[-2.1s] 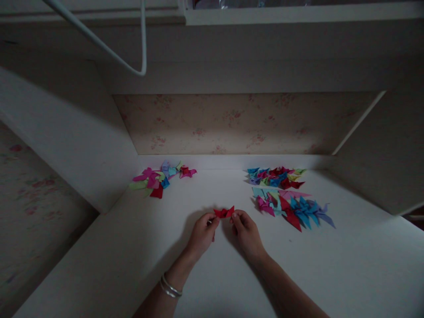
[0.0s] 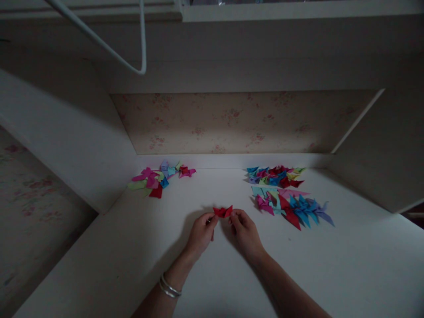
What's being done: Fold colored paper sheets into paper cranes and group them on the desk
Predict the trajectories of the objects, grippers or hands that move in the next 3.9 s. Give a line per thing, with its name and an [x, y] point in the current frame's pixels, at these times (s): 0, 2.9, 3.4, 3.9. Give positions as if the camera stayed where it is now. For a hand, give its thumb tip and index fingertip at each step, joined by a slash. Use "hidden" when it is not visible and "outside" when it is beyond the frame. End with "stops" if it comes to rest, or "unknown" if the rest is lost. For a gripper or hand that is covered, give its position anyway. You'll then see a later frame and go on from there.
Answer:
left hand: [218, 215]/[221, 217] [223, 219]/[224, 223] stops

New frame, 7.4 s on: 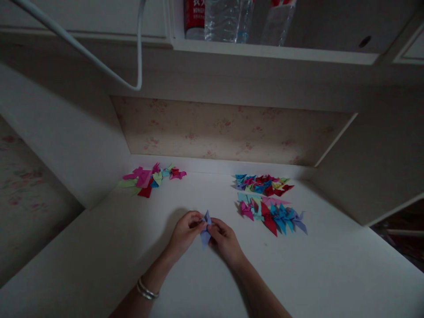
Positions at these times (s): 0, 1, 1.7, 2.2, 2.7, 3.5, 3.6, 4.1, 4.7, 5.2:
left hand: [206, 223]/[202, 217] [206, 224]/[206, 229] stops

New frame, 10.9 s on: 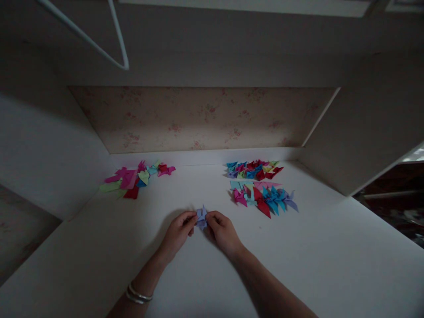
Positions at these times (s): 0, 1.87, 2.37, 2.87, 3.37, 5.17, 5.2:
lavender paper crane: [201, 216] [307, 195] [297, 202] [292, 198] stops
left hand: [199, 217]/[199, 219] [305, 192]/[304, 192] [297, 195]/[295, 193] [291, 187]/[292, 190] [194, 217]/[196, 220] unknown

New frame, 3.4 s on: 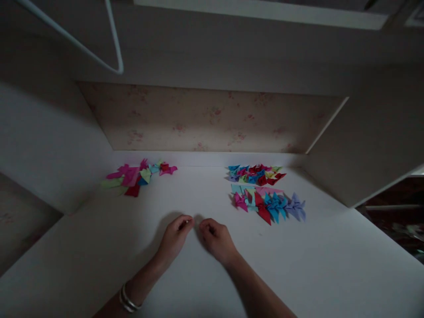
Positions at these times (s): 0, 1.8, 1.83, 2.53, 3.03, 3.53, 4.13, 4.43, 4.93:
pink folded paper: [131, 176] [131, 176] [131, 176] [130, 176] [189, 191] [203, 212] [200, 213] stops
right hand: [203, 227]/[199, 230] [121, 204]/[124, 199] [121, 201]/[124, 197] [126, 185]/[126, 182] [196, 191]/[198, 188] [214, 207]/[216, 202] [203, 214]/[199, 221] stops

